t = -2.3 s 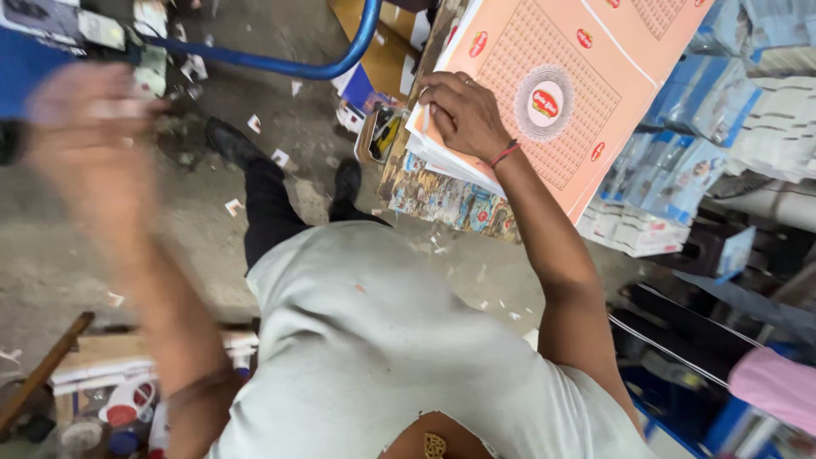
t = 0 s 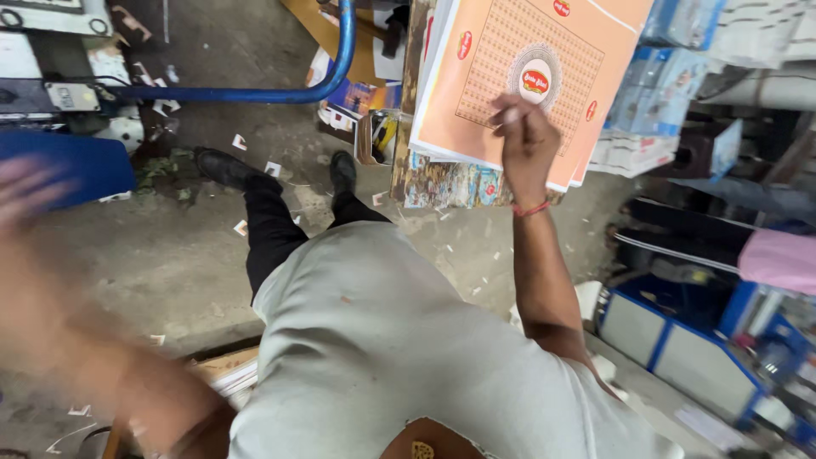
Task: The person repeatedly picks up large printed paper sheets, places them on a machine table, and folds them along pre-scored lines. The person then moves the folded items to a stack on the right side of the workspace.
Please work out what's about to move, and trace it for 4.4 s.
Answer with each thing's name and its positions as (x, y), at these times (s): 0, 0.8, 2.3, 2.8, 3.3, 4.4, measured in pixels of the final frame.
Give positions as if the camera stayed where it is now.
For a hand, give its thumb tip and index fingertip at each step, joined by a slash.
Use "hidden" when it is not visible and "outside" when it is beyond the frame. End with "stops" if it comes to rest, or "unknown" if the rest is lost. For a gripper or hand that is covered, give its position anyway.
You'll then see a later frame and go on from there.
peach printed paper sheet: (542, 61) outside hidden hidden hidden hidden
peach printed paper sheet: hidden hidden (576, 18) (644, 36) (617, 18) outside
right hand: (505, 117)/(498, 111) (634, 104)/(609, 78) (478, 95)/(454, 69) (496, 105)/(488, 96) (535, 133)/(551, 107) (469, 88)/(451, 89)

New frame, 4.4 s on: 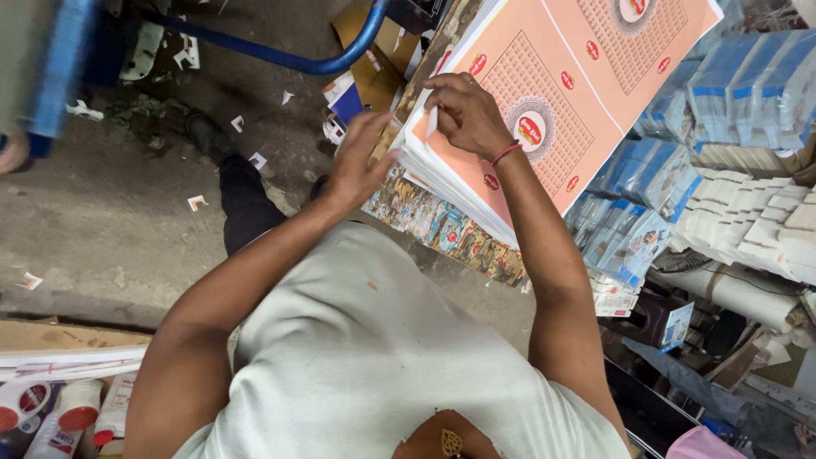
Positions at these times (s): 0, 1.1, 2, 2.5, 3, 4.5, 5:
peach printed paper sheet: (576, 79) (584, 84) outside hidden hidden hidden hidden
peach printed paper sheet: hidden hidden outside outside (601, 66) outside hidden
left hand: (400, 152)/(393, 120) (534, 101)/(550, 96) outside unknown
right hand: (446, 113)/(432, 107) (597, 174)/(615, 160) outside (488, 86)/(488, 69) (460, 105)/(445, 93) outside (477, 54)/(473, 31)

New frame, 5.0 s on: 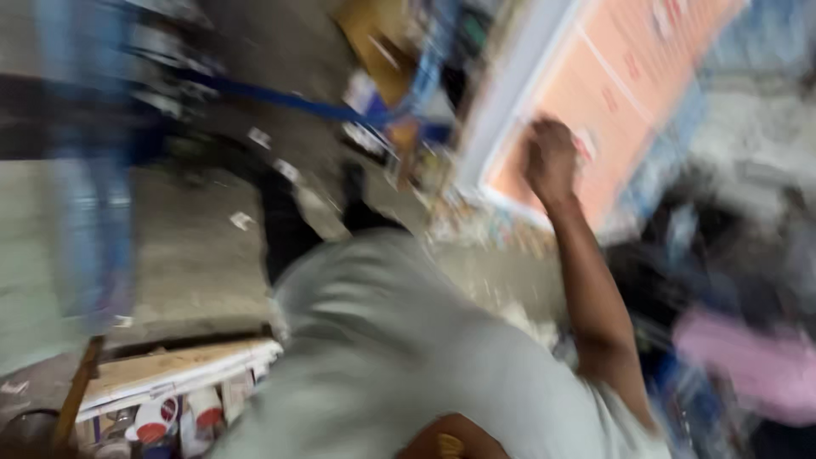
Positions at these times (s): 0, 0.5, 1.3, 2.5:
peach printed paper sheet: (615, 83) (698, 176) (712, 140) (724, 93)
right hand: (532, 140)/(529, 124) (531, 167)/(520, 163) (659, 171)/(690, 151) (647, 147)/(665, 127)

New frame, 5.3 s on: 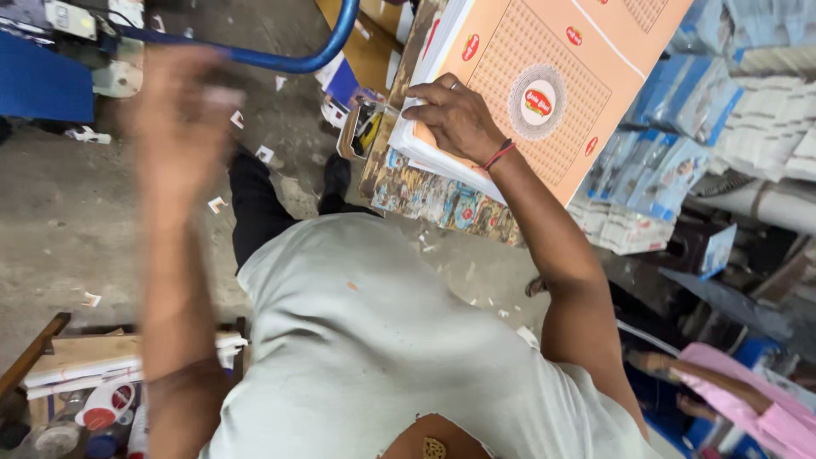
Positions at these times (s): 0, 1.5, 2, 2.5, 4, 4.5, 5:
peach printed paper sheet: (565, 74) outside hidden hidden hidden hidden hidden
peach printed paper sheet: hidden outside outside (605, 64) outside hidden hidden
left hand: (194, 116)/(169, 85) outside unknown
right hand: (429, 119)/(411, 114) outside (422, 59)/(410, 27) (440, 117)/(428, 110) outside (408, 15)/outside (426, 80)/(409, 72)

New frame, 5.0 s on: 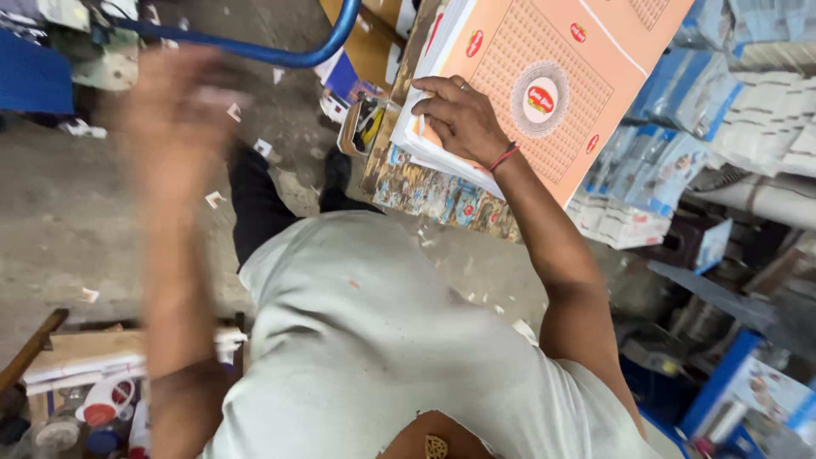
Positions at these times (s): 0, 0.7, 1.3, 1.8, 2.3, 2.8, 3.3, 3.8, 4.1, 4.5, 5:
peach printed paper sheet: (569, 70) (604, 10) outside hidden hidden hidden hidden hidden hidden hidden hidden
left hand: (300, 119)/(281, 67) (560, 49)/(562, 45) outside unknown
right hand: (429, 117)/(416, 112) (593, 108)/(626, 75) outside outside (400, 58)/(383, 50) (404, 50)/(395, 44) (493, 76)/(483, 47) (388, 51)/(355, 44) (397, 55)/(376, 50) (402, 51)/(379, 34) (428, 57)/(400, 29)

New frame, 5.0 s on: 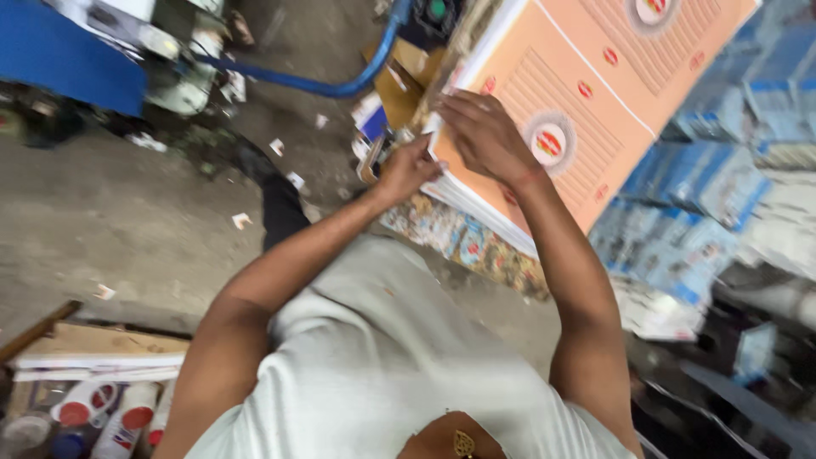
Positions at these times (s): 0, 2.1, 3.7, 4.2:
peach printed paper sheet: hidden (575, 79) outside hidden
right hand: (462, 139)/(445, 116) (444, 112)/(429, 105) outside (514, 61)/(515, 38)

